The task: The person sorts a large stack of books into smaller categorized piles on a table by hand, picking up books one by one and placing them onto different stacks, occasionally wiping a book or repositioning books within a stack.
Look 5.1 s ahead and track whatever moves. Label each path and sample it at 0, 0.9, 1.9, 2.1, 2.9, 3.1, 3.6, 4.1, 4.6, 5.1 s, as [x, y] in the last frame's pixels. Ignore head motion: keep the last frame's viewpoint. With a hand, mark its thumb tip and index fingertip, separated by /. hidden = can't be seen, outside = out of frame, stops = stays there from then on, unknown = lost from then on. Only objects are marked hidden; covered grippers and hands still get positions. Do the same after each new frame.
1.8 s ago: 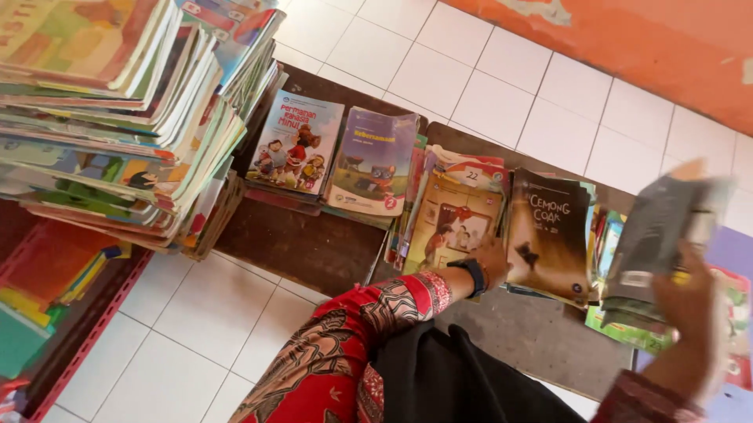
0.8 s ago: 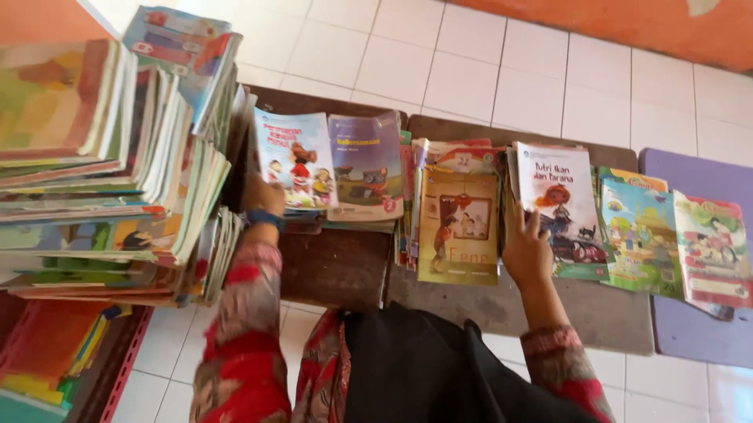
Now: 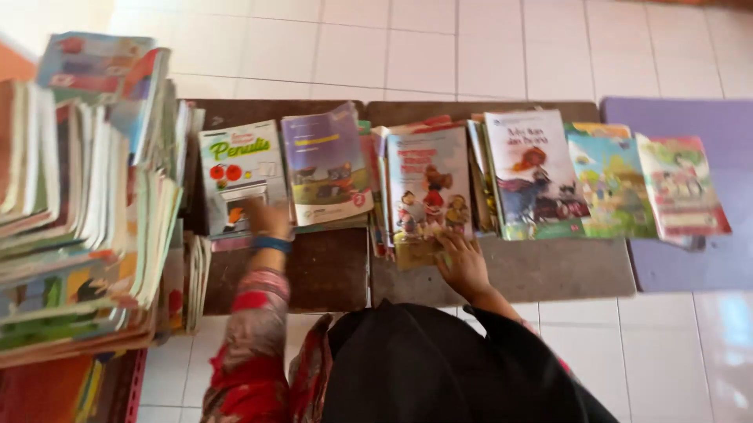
'Penulis' book with green title: [244, 179] [310, 159] [477, 186] [430, 202] hidden hidden hidden hidden hidden hidden
dark blue 'Tidak Bisa Tidak' book: hidden hidden [310, 208] [289, 210] [422, 218] [429, 212] [429, 212] hidden hidden hidden
teal 'Kemiri untuk Tuto' book: hidden [213, 195] [213, 195] [213, 195] [213, 195] [227, 181] [368, 190] [436, 192] [444, 204] [461, 192]
floral 'Wilan dan Negeri Arana' book: hidden hidden hidden hidden hidden hidden [229, 185] [229, 185] [250, 172] [377, 185]
left hand: [283, 200]/[259, 198] [294, 216]/[280, 211] [285, 233]/[290, 226] [257, 244]/[269, 231] [263, 213]/[213, 203] [261, 214]/[198, 202] [337, 245]/[333, 233] [385, 224]/[384, 223] [253, 208]/[204, 205] [338, 244]/[329, 240]
right hand: [437, 258]/[436, 238] [425, 263]/[431, 233] [505, 225]/[514, 209] [463, 229]/[483, 203] [443, 263]/[469, 227] [443, 271]/[461, 234] [440, 286]/[447, 240] [470, 248]/[475, 235] [462, 250]/[486, 230] [455, 270]/[472, 230]

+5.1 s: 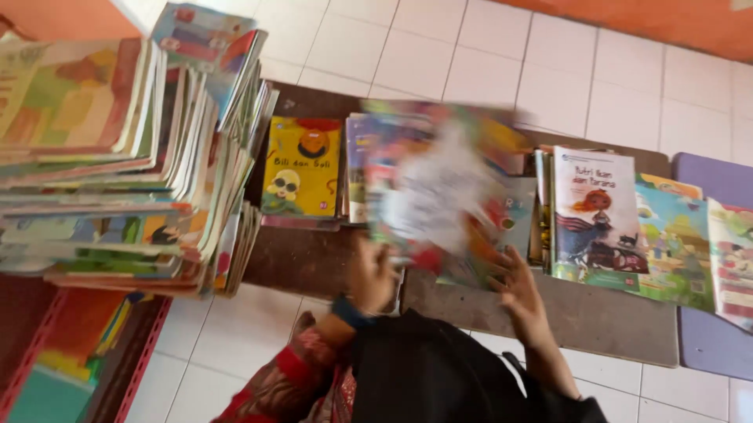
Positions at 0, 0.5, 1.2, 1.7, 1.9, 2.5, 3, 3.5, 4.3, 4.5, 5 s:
teal 'Kemiri untuk Tuto' book: [513, 217] [513, 217] [513, 217] [513, 217] [513, 217] [513, 217] [513, 217] [513, 217] [513, 217] [513, 217] [533, 219]
floral 'Wilan dan Negeri Arana' book: [441, 194] [500, 234] [492, 230] [485, 242] [485, 242] hidden hidden hidden [506, 235] [508, 227] [530, 207]
yellow 'Bili dan Soli' book: [302, 167] [302, 167] [302, 167] [314, 172] [361, 174] [488, 233] [484, 233] [479, 230] [516, 216] [509, 215] [488, 239]
dark blue 'Tidak Bisa Tidak' book: hidden hidden hidden [286, 182] [286, 182] [286, 182] [328, 163] [379, 163] [543, 228] [549, 234] [489, 248]
left hand: [389, 244]/[379, 239] [436, 254]/[431, 245] [286, 185]/[272, 182] [294, 200]/[282, 189] [348, 230]/[326, 211] [307, 199]/[277, 186] [288, 192]/[272, 181] [299, 212]/[280, 208] [358, 238]/[340, 227] [367, 238]/[352, 230] [357, 245]/[342, 235]
right hand: [495, 293]/[517, 257] [502, 296]/[512, 277] [492, 290]/[516, 267] [479, 290]/[490, 271] [476, 305]/[474, 275] [506, 295]/[517, 293] [504, 289]/[505, 286] [433, 291]/[455, 246] [520, 267]/[533, 245] [508, 277]/[526, 248] [453, 306]/[456, 276]

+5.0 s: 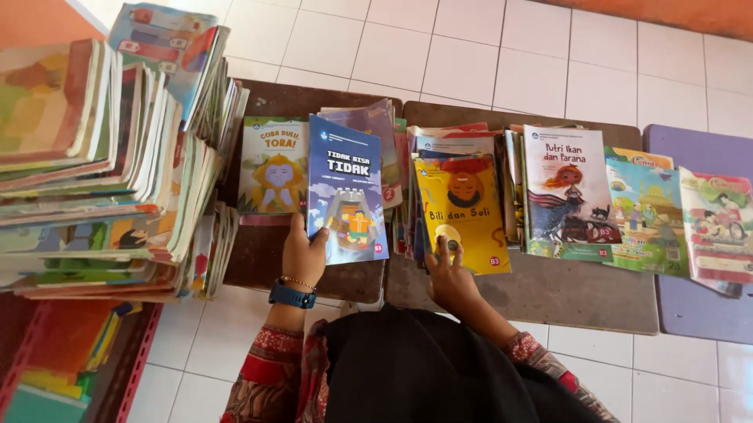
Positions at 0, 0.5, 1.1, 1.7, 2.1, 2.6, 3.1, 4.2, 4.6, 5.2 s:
teal 'Kemiri untuk Tuto' book: [473, 196] [503, 181] hidden hidden hidden hidden hidden hidden hidden hidden
floral 'Wilan dan Negeri Arana' book: [494, 177] [514, 158] hidden hidden hidden hidden hidden hidden hidden hidden
yellow 'Bili dan Soli' book: [462, 215] [528, 161] [459, 211] stops
dark blue 'Tidak Bisa Tidak' book: [347, 190] [403, 205] hidden hidden hidden hidden hidden hidden hidden hidden
'Coba Dulu, Tora!' book: [274, 166] [274, 166] [274, 166] [274, 166] [274, 166] [280, 171] [283, 234] [335, 221] [379, 244] [465, 216]
left hand: [327, 229]/[312, 222] [389, 231]/[379, 224] [278, 199]/[238, 187] [280, 191]/[239, 187] [285, 197]/[235, 188] [272, 203]/[251, 200] [278, 280]/[264, 278] [338, 270]/[317, 262] [371, 311]/[357, 297] [292, 286]/[253, 295]
right hand: [433, 284]/[434, 255] [520, 235]/[521, 237] [429, 282]/[431, 244] [431, 281]/[433, 245] [431, 284]/[434, 247] [429, 283]/[437, 249] [424, 282]/[440, 251] [443, 272]/[446, 241] [426, 265]/[424, 239] [485, 254]/[507, 225]

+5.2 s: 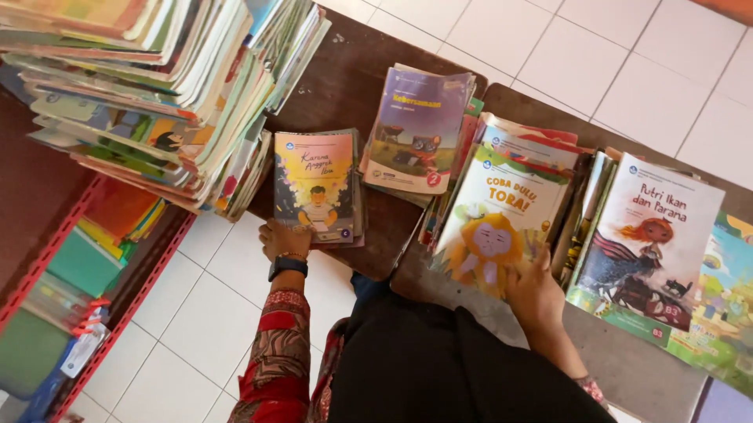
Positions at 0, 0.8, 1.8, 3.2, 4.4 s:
white 'Putri Ikan dan Parana' book bundle: [645, 248] [645, 248] [671, 214] [724, 219] [664, 241]
'Karena Anggrek Ibu' book: [314, 188] [350, 169] [379, 139] [641, 179] hidden
black-and-white 'Itam dan U' book: hidden [345, 145] [345, 145] [345, 145] [316, 185]
left hand: [312, 226]/[275, 222] [322, 212]/[306, 195] [347, 183]/[333, 170] [574, 217]/[565, 185] [332, 217]/[320, 195]
right hand: [510, 267]/[549, 247] [437, 274]/[463, 221] [598, 254]/[629, 227] [655, 281]/[687, 255] [498, 262]/[528, 225]

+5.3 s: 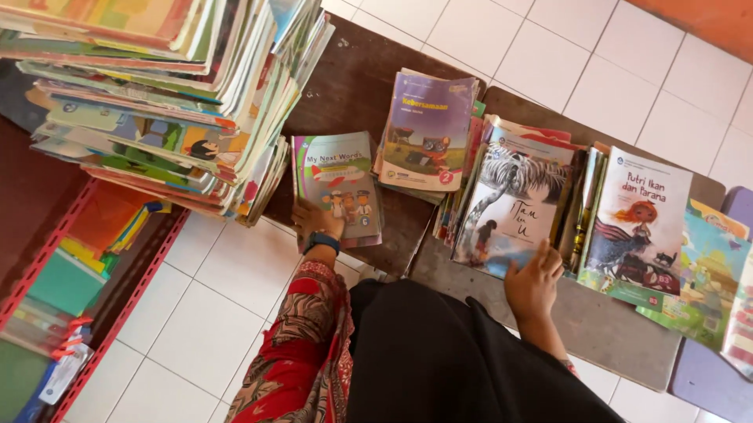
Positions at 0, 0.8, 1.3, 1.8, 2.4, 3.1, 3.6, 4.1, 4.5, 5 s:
black-and-white 'Itam dan U' book: [512, 211] [519, 213] [523, 214] [523, 214] [523, 214] [523, 214] [523, 214] [523, 214] [560, 210] [595, 206]
green 'My Next Words' book: [337, 188] [523, 227] [601, 238] outside [726, 279] stops
lime green and pink textbook: hidden [364, 181] [364, 181] [350, 170] [502, 178] [350, 162] [371, 188] [308, 217] [368, 199] [495, 200]
left hand: [332, 209]/[300, 199] [425, 249]/[434, 245] unknown
right hand: [511, 266]/[546, 241] [497, 269]/[493, 261] [628, 311]/[644, 289] outside [528, 264]/[529, 260] [659, 317]/[669, 295] [599, 313]/[600, 292] [496, 273]/[496, 236] [555, 273]/[579, 258] [569, 258]/[607, 267]

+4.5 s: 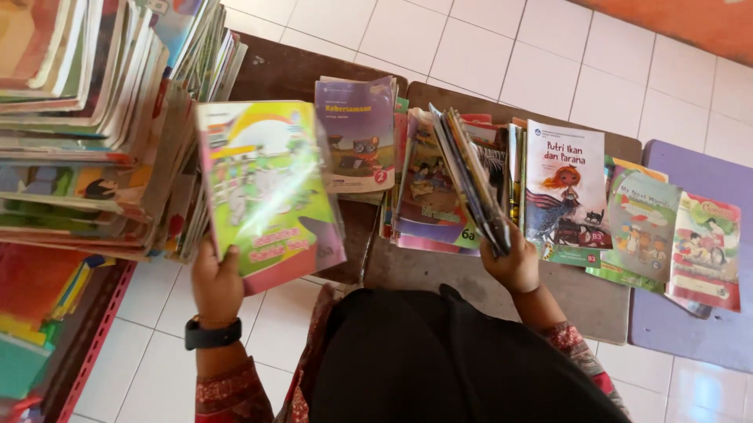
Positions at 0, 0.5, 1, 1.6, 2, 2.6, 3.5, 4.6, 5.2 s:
white 'Putri Ikan dan Parana' book bundle: [566, 192] [566, 192] [566, 192] [566, 192] [566, 192] [566, 192] [566, 192] [571, 169] [569, 169]
black-and-white 'Itam dan U' book: [473, 179] [499, 169] [437, 193] [439, 189] [444, 192] [464, 227] [448, 196] [427, 193] [429, 194]
lime green and pink textbook: [268, 194] [411, 180] hidden hidden hidden [458, 131] stops
left hand: [235, 248]/[229, 232] [377, 208]/[376, 188] [406, 201]/[384, 185] [429, 190]/[389, 178] [422, 178]/[383, 167] [425, 251]/[409, 202] [437, 212]/[419, 184] [411, 199]/[381, 201] [414, 201]/[382, 202]
right hand: [482, 239]/[498, 221] [487, 221]/[521, 224] [432, 262]/[438, 222] [440, 275]/[462, 224] [440, 273]/[462, 221] [470, 252]/[487, 215] [458, 218]/[473, 201] [521, 183]/[529, 140] [505, 189]/[522, 158]

